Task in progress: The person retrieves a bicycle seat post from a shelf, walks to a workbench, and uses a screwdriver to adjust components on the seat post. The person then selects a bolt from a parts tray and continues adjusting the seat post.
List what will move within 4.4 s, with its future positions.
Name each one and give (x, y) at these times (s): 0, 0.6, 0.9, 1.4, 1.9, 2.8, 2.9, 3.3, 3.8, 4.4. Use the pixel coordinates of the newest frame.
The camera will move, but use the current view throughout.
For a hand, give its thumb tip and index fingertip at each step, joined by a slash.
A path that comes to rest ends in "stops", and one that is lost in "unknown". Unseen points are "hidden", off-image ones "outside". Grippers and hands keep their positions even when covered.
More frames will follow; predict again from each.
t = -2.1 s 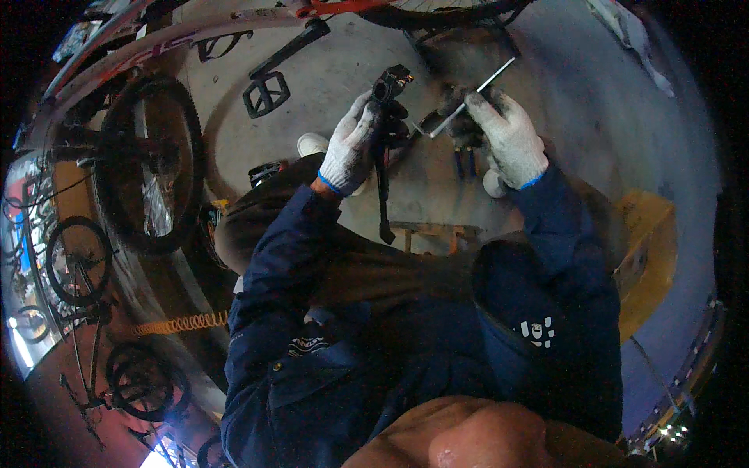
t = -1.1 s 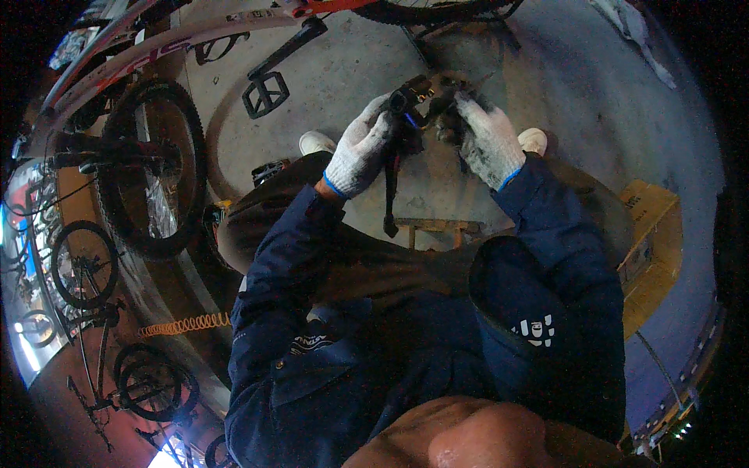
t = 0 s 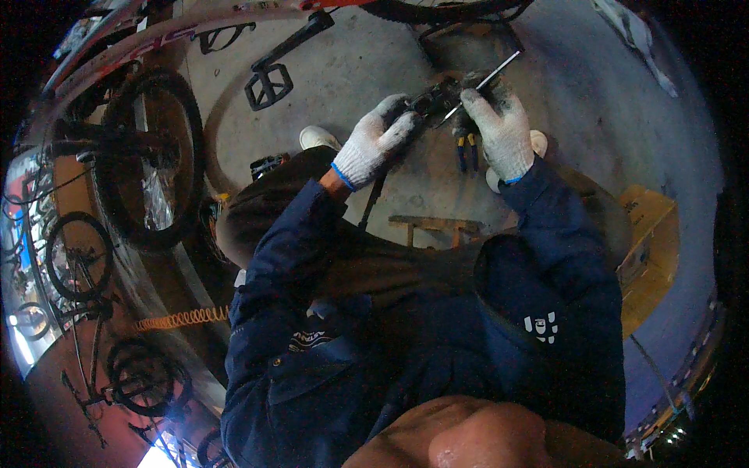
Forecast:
black bicycle post with clamp head (kickstand-like): (387, 161) (384, 152) (387, 151) (386, 144) (387, 150) stops
long silver hex key: (481, 87) (404, 157) (434, 153) (439, 141) (439, 142) (440, 142) (441, 144) (440, 142) (438, 142) (429, 162)
left hand: (410, 118)/(411, 106) (394, 103)/(397, 96) (387, 100)/(399, 93) (404, 117)/(401, 95) (408, 122)/(404, 100) (409, 122)/(405, 102) unknown
right hand: (463, 95)/(460, 86) (417, 165)/(409, 152) (435, 150)/(435, 147) (443, 148)/(450, 138) (444, 151)/(450, 141) (444, 147)/(450, 137) (442, 149)/(449, 139) (443, 148)/(449, 135) (442, 149)/(445, 137) (425, 167)/(428, 165)

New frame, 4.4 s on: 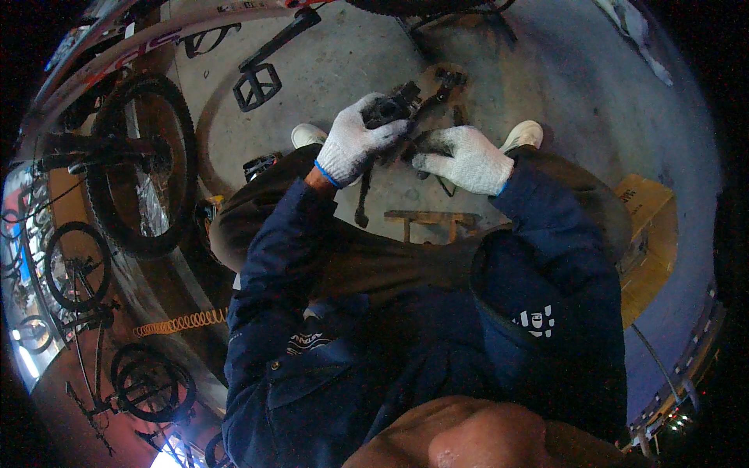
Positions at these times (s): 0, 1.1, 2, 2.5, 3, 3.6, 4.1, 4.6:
black bicycle post with clamp head (kickstand-like): (376, 150) (353, 146) (362, 144) (397, 150) (403, 129) (402, 137) (395, 146) (391, 159)
long silver hex key: (424, 157) (404, 133) (427, 111) (444, 92) (433, 98) (432, 107) (420, 107) (426, 101)
left hand: (402, 122)/(396, 107) (371, 95)/(364, 95) (369, 88)/(369, 81) (411, 129)/(402, 106) (410, 133)/(396, 113) (412, 135)/(399, 120) (398, 134)/(395, 113) (396, 133)/(405, 101)
right hand: (420, 163)/(423, 160) (432, 162)/(427, 143) (440, 134)/(439, 122) (420, 123)/(414, 111) (415, 132)/(412, 114) (416, 136)/(417, 124) (410, 137)/(408, 120) (421, 120)/(410, 113)

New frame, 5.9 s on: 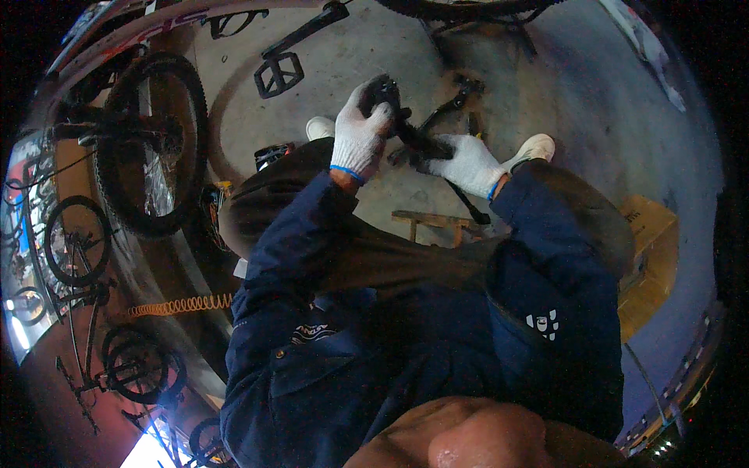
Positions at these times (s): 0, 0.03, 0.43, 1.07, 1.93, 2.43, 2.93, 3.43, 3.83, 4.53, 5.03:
black bicycle post with clamp head (kickstand-like): (421, 146) (421, 147) (416, 153) (418, 156) (405, 156) (406, 144) stops
left hand: (391, 102)/(388, 81) (391, 102)/(387, 83) (385, 103)/(383, 94) (386, 101)/(391, 89) (409, 124)/(407, 96) (414, 128)/(410, 97) (414, 128)/(409, 98) (419, 128)/(410, 99) (417, 128)/(411, 100) stops
right hand: (424, 165)/(426, 149) (423, 166)/(426, 151) (416, 173)/(424, 156) (412, 169)/(419, 152) (450, 134)/(450, 122) (447, 132)/(449, 120) (442, 130)/(446, 119) (440, 131)/(443, 120) (440, 131)/(442, 119) (446, 124)/(450, 114) (448, 123)/(450, 112)

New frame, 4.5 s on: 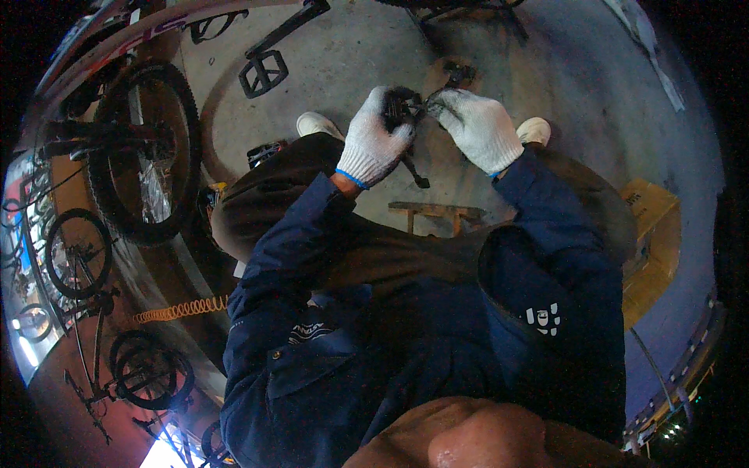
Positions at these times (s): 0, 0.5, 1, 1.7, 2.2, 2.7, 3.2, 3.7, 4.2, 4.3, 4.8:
black bicycle post with clamp head (kickstand-like): (399, 138) (400, 139) (399, 137) (397, 131) (409, 152) (407, 150) (414, 77) (410, 105) (404, 110) (400, 111) (394, 107)
long silver hex key: (428, 106) (428, 107) (427, 107) (426, 102) (419, 117) (418, 116) (446, 75) (478, 28) (442, 21) (448, 16) outside
left hand: (410, 122)/(402, 96) (409, 122)/(403, 92) (411, 123)/(404, 96) (407, 121)/(392, 88) (378, 85)/(389, 84) (393, 92)/(395, 86) (434, 80)/(397, 56) (371, 35)/(330, 33) (320, 19)/(295, 16) (317, 18)/(292, 15) (311, 20)/(292, 26)
right hand: (436, 112)/(439, 101) (438, 111)/(439, 100) (437, 110)/(439, 99) (437, 107)/(438, 98) (426, 121)/(426, 107) (426, 120)/(427, 105) (452, 83)/(446, 66) (516, 54)/(504, 29) (536, 56)/(490, 23) (532, 41)/(485, 24) (515, 29)/outside

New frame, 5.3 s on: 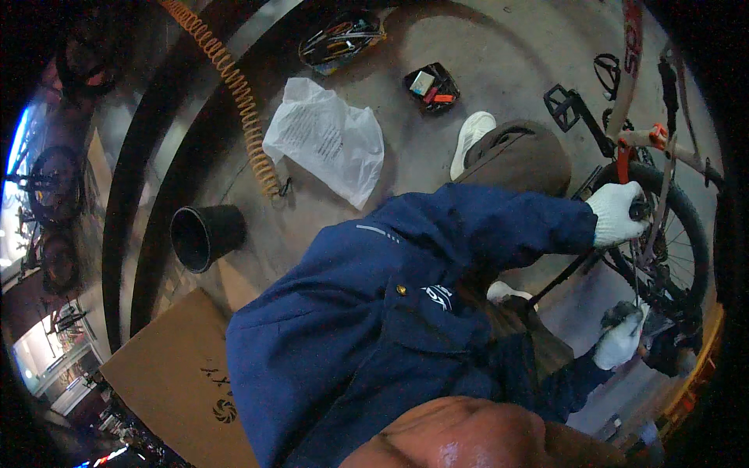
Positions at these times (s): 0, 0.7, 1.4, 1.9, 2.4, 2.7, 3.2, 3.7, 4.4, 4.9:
black bicycle post with clamp head (kickstand-like): (585, 255) (580, 248) (569, 240) (569, 239) (574, 230) (576, 228) (575, 219) (564, 201) (605, 172) (497, 67)
long silver hex key: (635, 278) (621, 277) (605, 271) (604, 267) (610, 248) (604, 249) (602, 230) (585, 222) (593, 195) (582, 218)
left hand: (642, 225)/(637, 198) (635, 227)/(632, 200) (627, 220)/(624, 203) (620, 207)/(622, 194) (619, 184)/(610, 176) (618, 189)/(614, 180) (621, 194)/(618, 182) (607, 202)/(609, 184) (612, 169)/(620, 152) (454, 40)/(446, 38)
right hand: (630, 306)/(647, 295) (626, 313)/(636, 304) (606, 308)/(616, 302) (619, 298)/(610, 286) (600, 275)/(602, 271) (602, 275)/(610, 270) (599, 261)/(606, 252) (582, 242)/(587, 236) (590, 228)/(586, 219) (588, 246)/(585, 243)

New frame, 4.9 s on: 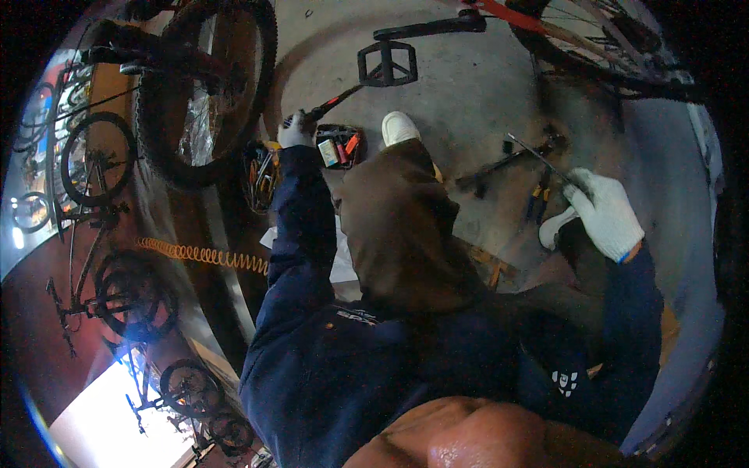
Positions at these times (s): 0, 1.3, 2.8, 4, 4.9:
black bicycle post with clamp head (kickstand-like): (328, 106) (347, 82) stops
long silver hex key: (538, 157) (547, 189) (489, 197) hidden (613, 134)
black parts tray of bolts: (339, 147) (345, 151) (485, 218) (427, 205) (429, 211)
small white and blue box: (329, 152) (333, 154) (486, 166) hidden hidden
left hand: (299, 109)/(295, 112) (347, 166)/(346, 169) (437, 189)/(428, 179) (376, 217)/(370, 210) (379, 217)/(370, 217)
right hand: (570, 188)/(569, 180) (568, 205)/(567, 200) (520, 205)/(497, 132) (486, 180)/(488, 180) (622, 158)/(611, 123)

